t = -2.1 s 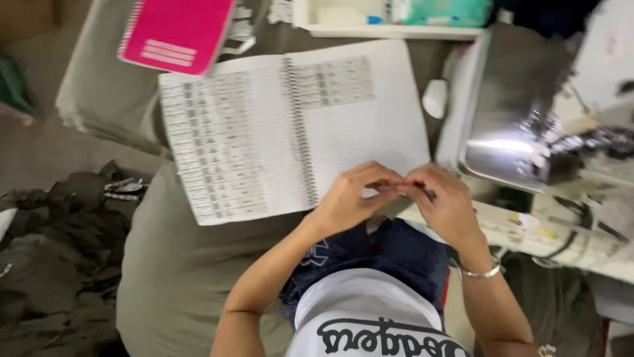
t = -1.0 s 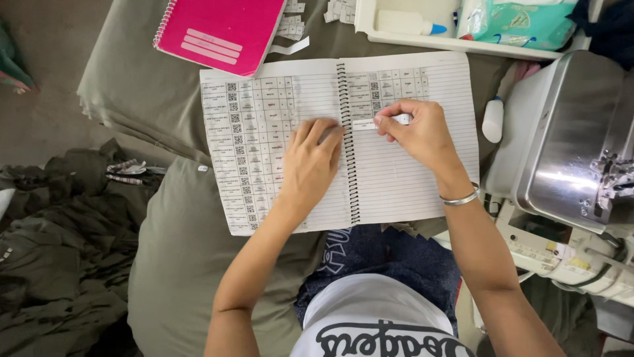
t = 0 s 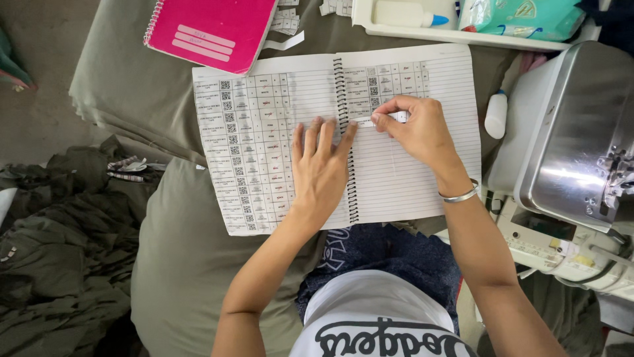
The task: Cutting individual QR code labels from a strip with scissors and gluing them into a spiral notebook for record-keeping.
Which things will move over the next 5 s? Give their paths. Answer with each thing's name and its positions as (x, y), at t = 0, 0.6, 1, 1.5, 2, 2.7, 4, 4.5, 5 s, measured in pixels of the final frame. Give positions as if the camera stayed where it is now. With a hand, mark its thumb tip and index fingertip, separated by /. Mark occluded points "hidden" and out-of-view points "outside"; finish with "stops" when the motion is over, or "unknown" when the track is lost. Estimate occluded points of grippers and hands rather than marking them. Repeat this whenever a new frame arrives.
right hand: (378, 122)/(377, 118) (385, 123)/(384, 111) (422, 123)/(426, 113) (435, 122)/(438, 120) stops

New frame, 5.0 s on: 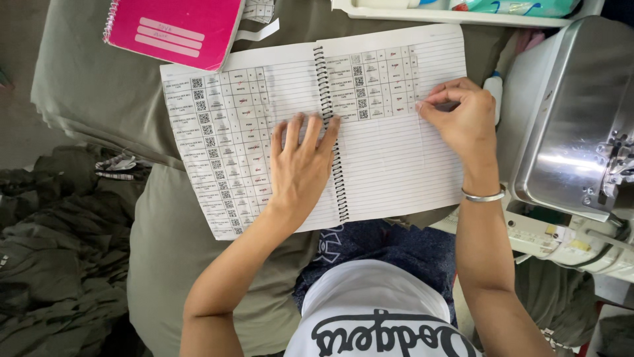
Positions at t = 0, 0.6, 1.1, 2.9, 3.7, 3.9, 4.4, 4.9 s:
white QR code label strip: hidden hidden hidden hidden (485, 207) (487, 198) (542, 238) (573, 250)
right hand: (422, 114)/(426, 108) (442, 104)/(426, 99) (437, 108)/(422, 109) (450, 208)/(449, 202) (471, 206)/(495, 187) outside outside outside

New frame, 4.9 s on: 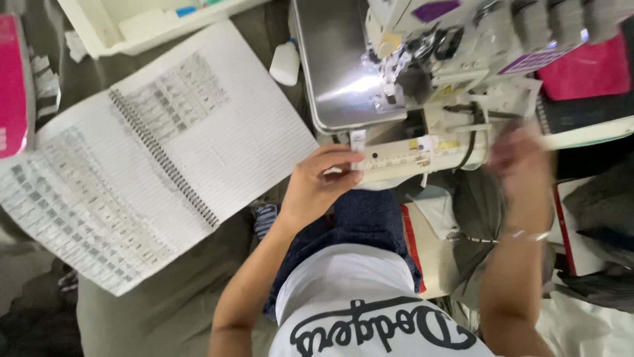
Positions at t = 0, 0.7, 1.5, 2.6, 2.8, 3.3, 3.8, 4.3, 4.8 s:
white QR code label strip: (358, 151) (360, 167) (366, 160) (440, 147) (432, 151) (383, 166) (344, 140) (347, 149) (334, 160)
small dark thread snips: (503, 141) (368, 183) (406, 180) (567, 76) (567, 76) (567, 76) (567, 76) (550, 114) (383, 178)
left hand: (360, 181)/(364, 162) (352, 188)/(364, 173) (357, 188)/(370, 171) (398, 155)/(411, 137) (412, 157)/(406, 152) (392, 206)/(388, 194) (373, 176)/(377, 178) (385, 165)/(383, 157) (370, 165)/(360, 156)
right hand: (529, 138)/(506, 140) (380, 186)/(373, 192) (421, 182)/(416, 173) (444, 144)/(457, 136) (432, 141)/(447, 136) (374, 158)/(389, 153) (590, 67)/(596, 54) (587, 95)/(583, 87) (393, 181)/(373, 188)

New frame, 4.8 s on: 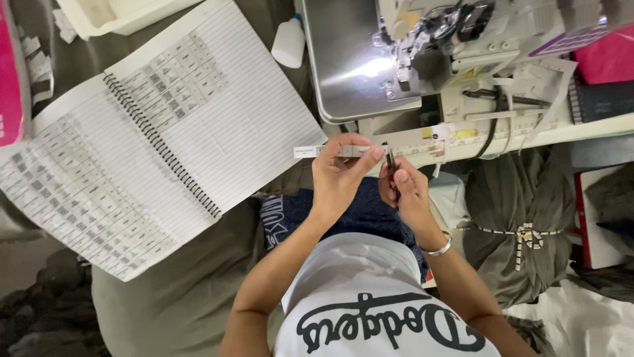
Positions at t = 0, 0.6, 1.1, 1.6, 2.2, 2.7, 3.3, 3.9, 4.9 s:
white QR code label strip: (339, 152) (344, 151) (346, 152) (346, 151) (348, 154) (364, 158) (297, 196) (174, 126) (159, 127)
small dark thread snips: (392, 171) (395, 169) (394, 169) (394, 168) (563, 115) (611, 61) hidden hidden hidden
left hand: (378, 158)/(367, 147) (382, 156)/(355, 146) (382, 157)/(357, 148) (383, 156)/(358, 148) (389, 168)/(369, 155) (396, 189)/(394, 183) (295, 204)/(288, 196) (131, 169)/(130, 160) (142, 169)/(142, 148)
right hand: (402, 174)/(381, 180) (408, 168)/(384, 182) (406, 168)/(382, 182) (407, 168)/(383, 184) (603, 106)/(555, 108) (433, 142)/(409, 143) (305, 198)/(302, 194) (173, 134)/(175, 130) (163, 136)/(164, 135)

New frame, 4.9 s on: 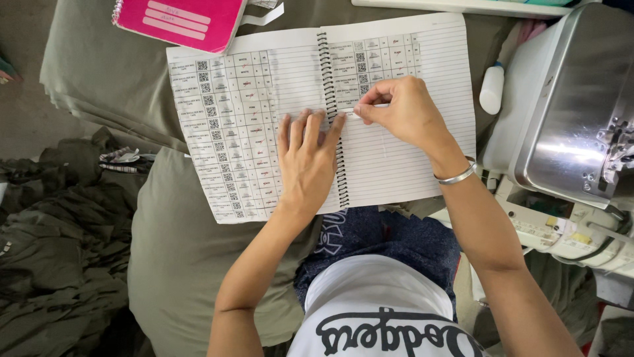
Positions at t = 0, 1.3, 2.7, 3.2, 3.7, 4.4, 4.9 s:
white QR code label strip: (367, 110) (380, 107) stops
left hand: (327, 139)/(343, 121) (321, 140)/(343, 120) (323, 139)/(343, 120) (323, 139)/(342, 120) (322, 139)/(342, 120) (322, 137)/(342, 121) (302, 127)/(332, 115)
right hand: (360, 118)/(360, 117) (423, 108)/(427, 103) (425, 110)/(429, 104) (427, 110)/(429, 103) (425, 110)/(429, 102) (444, 106)/(424, 107) (443, 107)/(424, 106)

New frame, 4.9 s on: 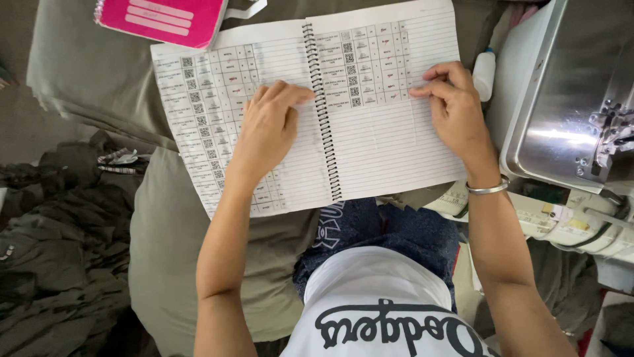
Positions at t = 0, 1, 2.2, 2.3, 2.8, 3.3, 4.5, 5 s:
left hand: (288, 121)/(318, 108) (305, 125)/(326, 118) outside outside outside outside outside outside
right hand: (431, 96)/(412, 96) (423, 92)/(403, 103) (430, 164)/(434, 163) (433, 172)/(443, 179) (426, 175)/(433, 178) (409, 167)/(409, 157) outside outside

